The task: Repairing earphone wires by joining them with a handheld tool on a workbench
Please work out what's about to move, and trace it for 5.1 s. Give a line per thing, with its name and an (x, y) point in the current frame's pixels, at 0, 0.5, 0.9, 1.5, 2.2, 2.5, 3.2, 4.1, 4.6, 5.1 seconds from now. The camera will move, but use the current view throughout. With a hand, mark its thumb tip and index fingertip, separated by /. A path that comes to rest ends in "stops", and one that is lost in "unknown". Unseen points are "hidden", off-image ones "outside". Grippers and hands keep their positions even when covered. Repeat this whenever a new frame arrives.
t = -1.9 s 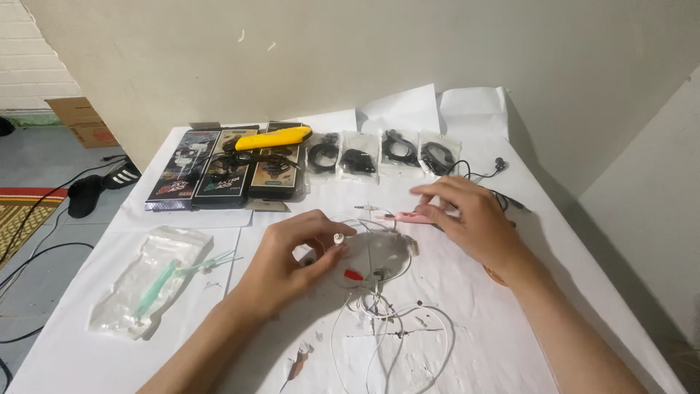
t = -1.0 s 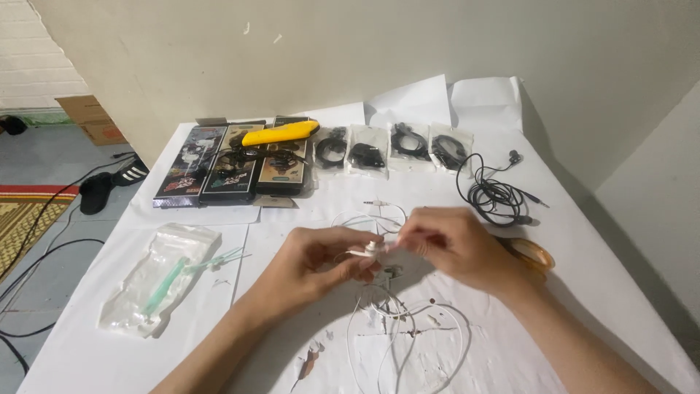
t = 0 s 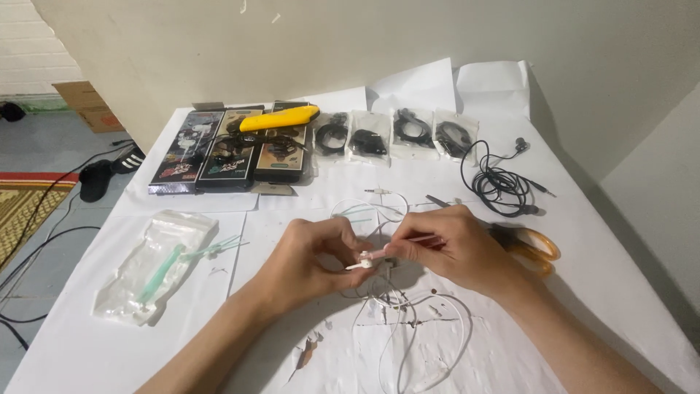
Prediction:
pink razor tool: (396, 247) (391, 253) (389, 252) (390, 253) (384, 255) (383, 258) (379, 259) (383, 251) stops
left hand: (373, 281)/(358, 263) (372, 281)/(362, 262) (368, 281)/(358, 263) (373, 272)/(354, 269) (371, 275)/(371, 257) (365, 279)/(357, 260) (364, 282)/(358, 258) (366, 282)/(359, 261) stops
right hand: (383, 246)/(393, 255) (375, 252)/(387, 265) (379, 251)/(391, 260) (377, 260)/(396, 260) (374, 261)/(409, 265) (380, 262)/(389, 272) (370, 268)/(381, 261) (379, 257)/(385, 254) (381, 259)/(381, 258) (380, 264)/(384, 261)

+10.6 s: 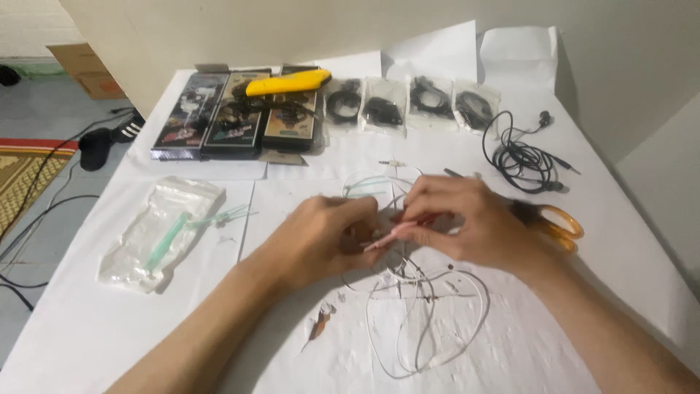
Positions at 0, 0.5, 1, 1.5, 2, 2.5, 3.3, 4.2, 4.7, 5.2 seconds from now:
left hand: (389, 258)/(378, 237) (379, 255)/(375, 236) (385, 257)/(376, 238) (381, 255)/(375, 235) (381, 257)/(376, 239) (386, 264)/(377, 253) (386, 262)/(383, 252) (387, 265)/(373, 252) stops

